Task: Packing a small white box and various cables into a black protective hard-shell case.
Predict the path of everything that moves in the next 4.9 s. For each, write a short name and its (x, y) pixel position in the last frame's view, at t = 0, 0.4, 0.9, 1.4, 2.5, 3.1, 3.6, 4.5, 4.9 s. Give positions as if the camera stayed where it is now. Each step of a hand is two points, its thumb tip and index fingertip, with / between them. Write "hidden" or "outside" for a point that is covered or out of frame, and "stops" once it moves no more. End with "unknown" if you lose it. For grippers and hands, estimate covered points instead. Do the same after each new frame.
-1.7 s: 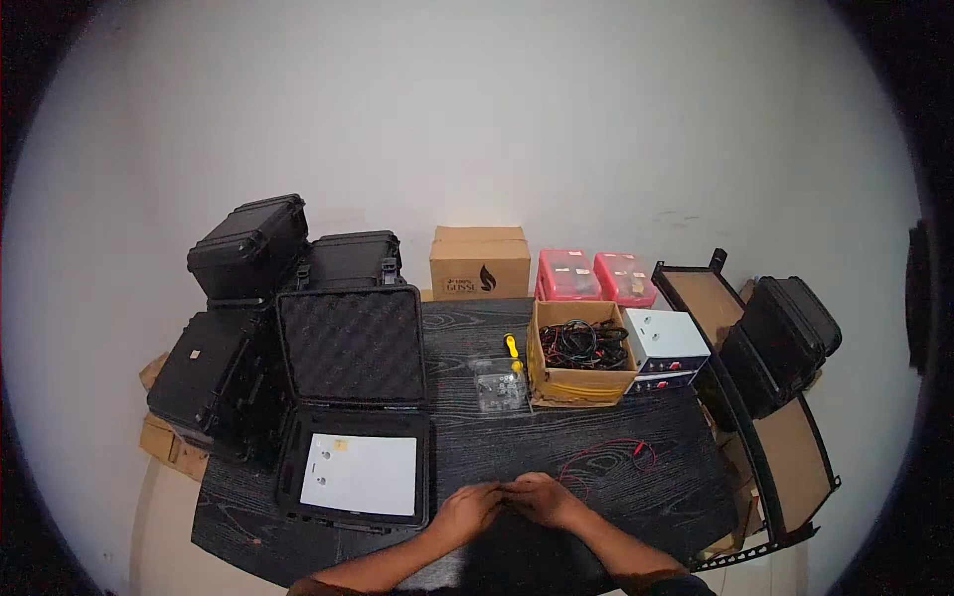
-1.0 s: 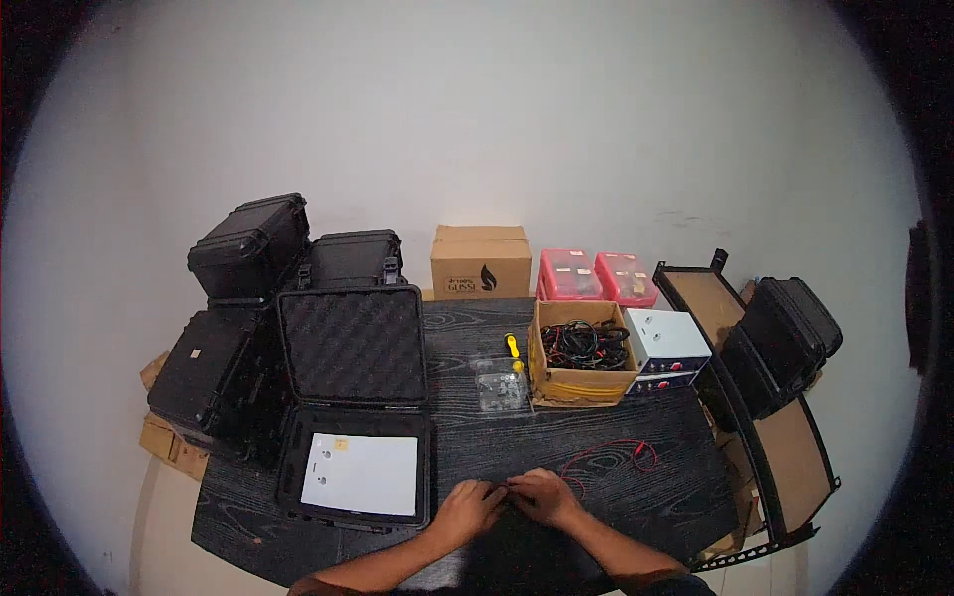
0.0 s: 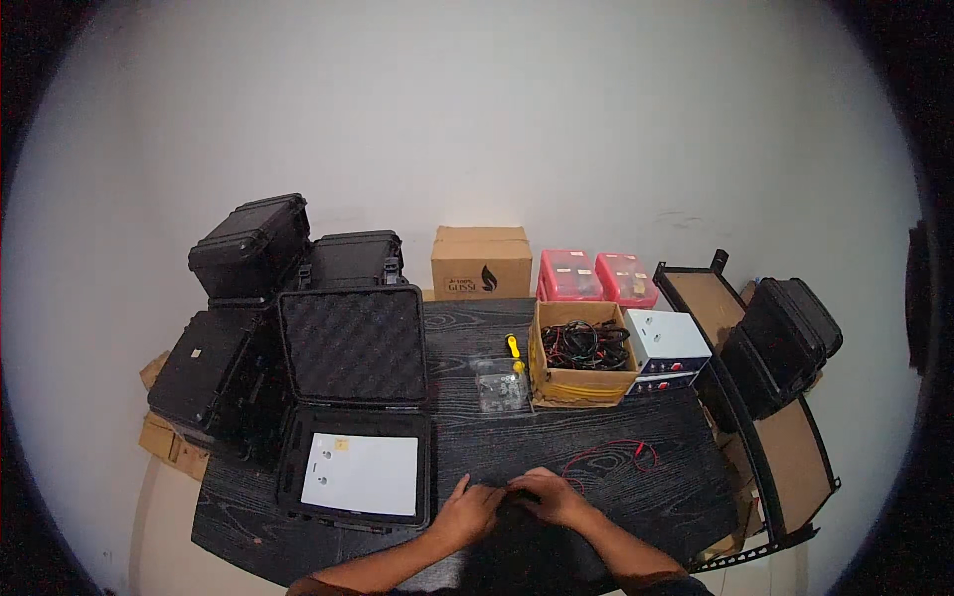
red and black test lead cable: (566, 471) (568, 469) (562, 470) (558, 470) (514, 490) (506, 486) stops

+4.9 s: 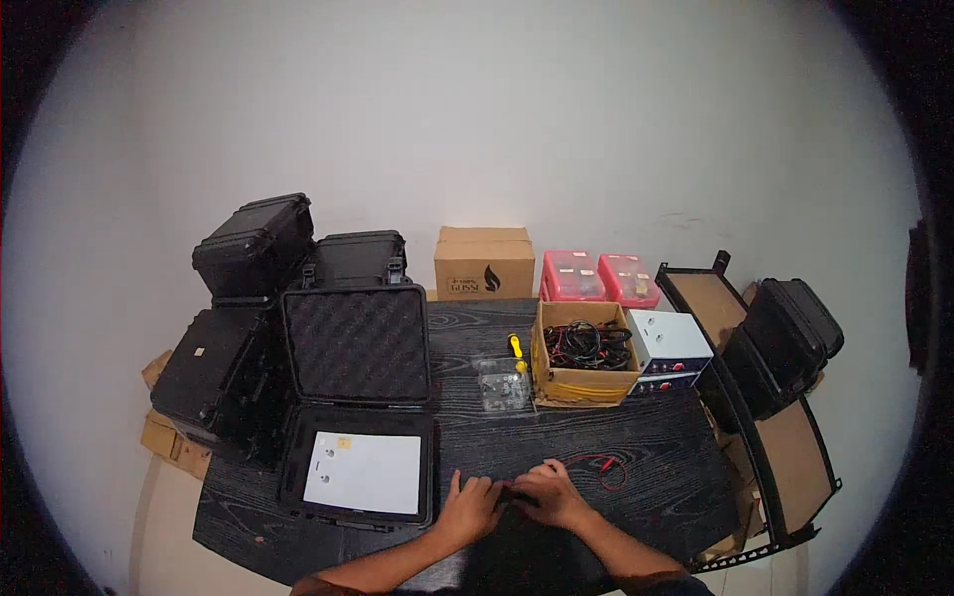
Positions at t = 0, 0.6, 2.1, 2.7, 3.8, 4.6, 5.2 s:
right hand: (518, 503)/(509, 486) (521, 497)/(504, 479) (594, 467)/(590, 460) (640, 426)/(635, 417) (516, 505)/(510, 479) (529, 490)/(513, 471) (527, 497)/(526, 486)

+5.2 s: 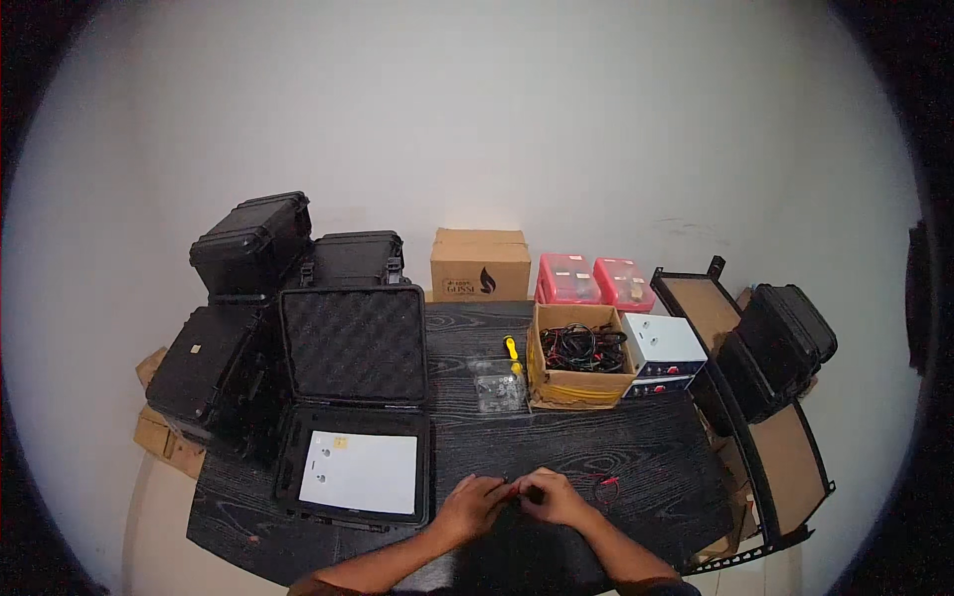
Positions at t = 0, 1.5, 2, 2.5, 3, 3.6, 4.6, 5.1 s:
right hand: (522, 498)/(521, 487) (524, 500)/(510, 490) (519, 503)/(508, 489) (519, 496)/(506, 484) (517, 495)/(501, 481) (516, 503)/(507, 485) (523, 495)/(517, 473) (516, 505)/(508, 478)

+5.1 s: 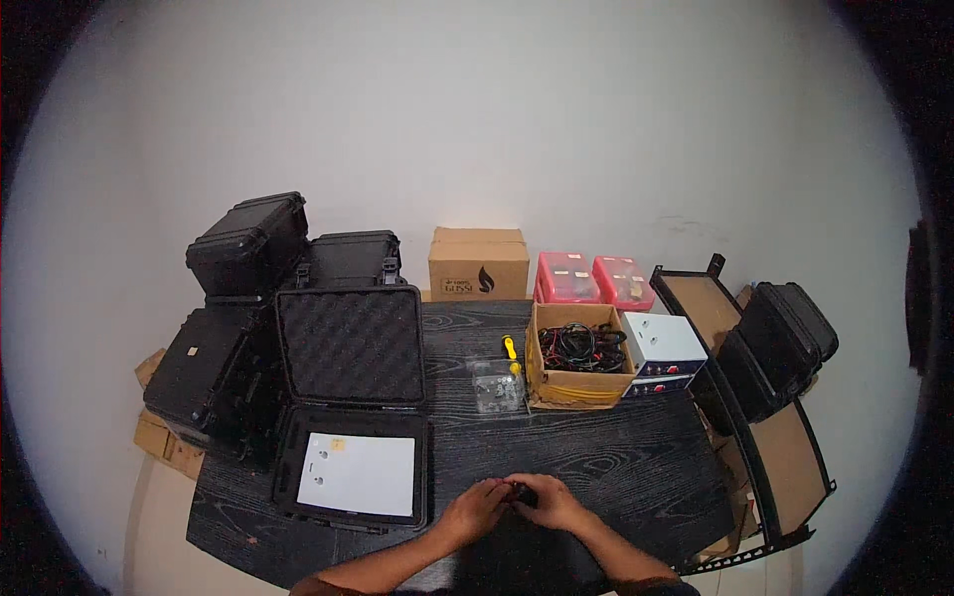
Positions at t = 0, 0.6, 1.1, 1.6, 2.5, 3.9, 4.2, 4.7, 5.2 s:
red and black test lead cable: (516, 493) (509, 491) (503, 489) (505, 493) (341, 449) (287, 470) stops
left hand: (505, 507)/(509, 485) (509, 516)/(512, 495) (496, 512)/(503, 496) (494, 500)/(500, 488) (322, 464)/(319, 450) (282, 477)/(274, 478) (286, 476)/(276, 476) (292, 481)/(277, 474) (289, 483)/(277, 469)
right hand: (514, 505)/(506, 478) (515, 505)/(504, 484) (511, 502)/(497, 484) (515, 499)/(505, 483) (349, 441)/(336, 434) (293, 469)/(284, 462) stops

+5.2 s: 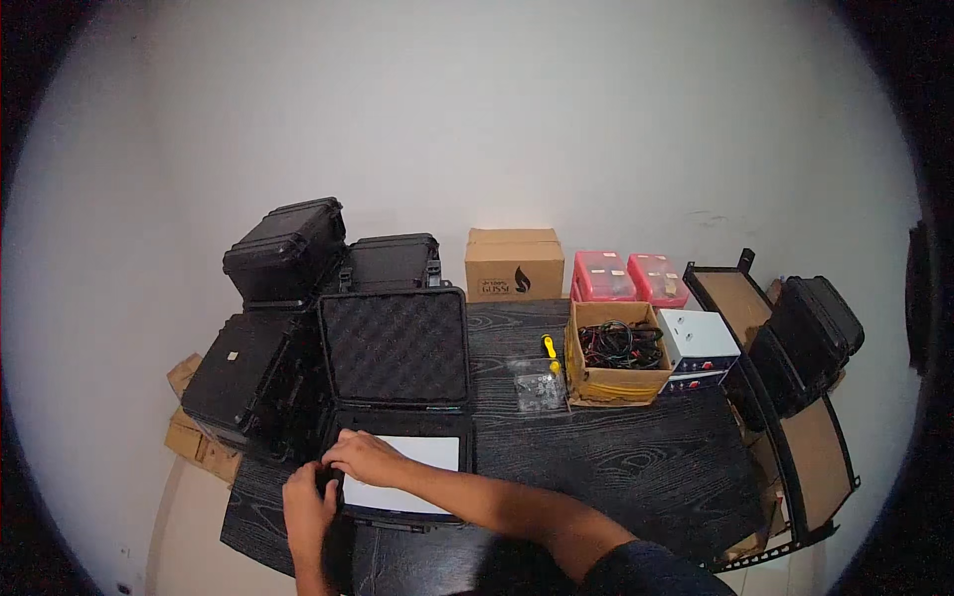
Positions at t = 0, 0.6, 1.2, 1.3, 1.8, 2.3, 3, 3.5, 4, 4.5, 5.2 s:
coiled black cable: hidden hidden hidden hidden hidden hidden hidden hidden (615, 340) (612, 331) (556, 452)
left hand: (331, 484)/(319, 470) (328, 481)/(325, 472) (327, 479)/(329, 466) (328, 481)/(329, 468) (328, 481)/(327, 467) (324, 488)/(320, 466) (330, 487)/(329, 471) (351, 482)/(339, 483) (430, 490)/(424, 469) (567, 542)/(575, 528) (555, 490)/(533, 450)
right hand: (334, 465)/(327, 459) (339, 469)/(336, 465) (343, 463)/(342, 460) (344, 464)/(343, 460) (340, 486)/(333, 476) (343, 494)/(335, 485) (351, 448)/(347, 444) (492, 460)/(489, 455) (631, 341)/(637, 317) (627, 313)/(624, 309) (596, 424)/(588, 428)

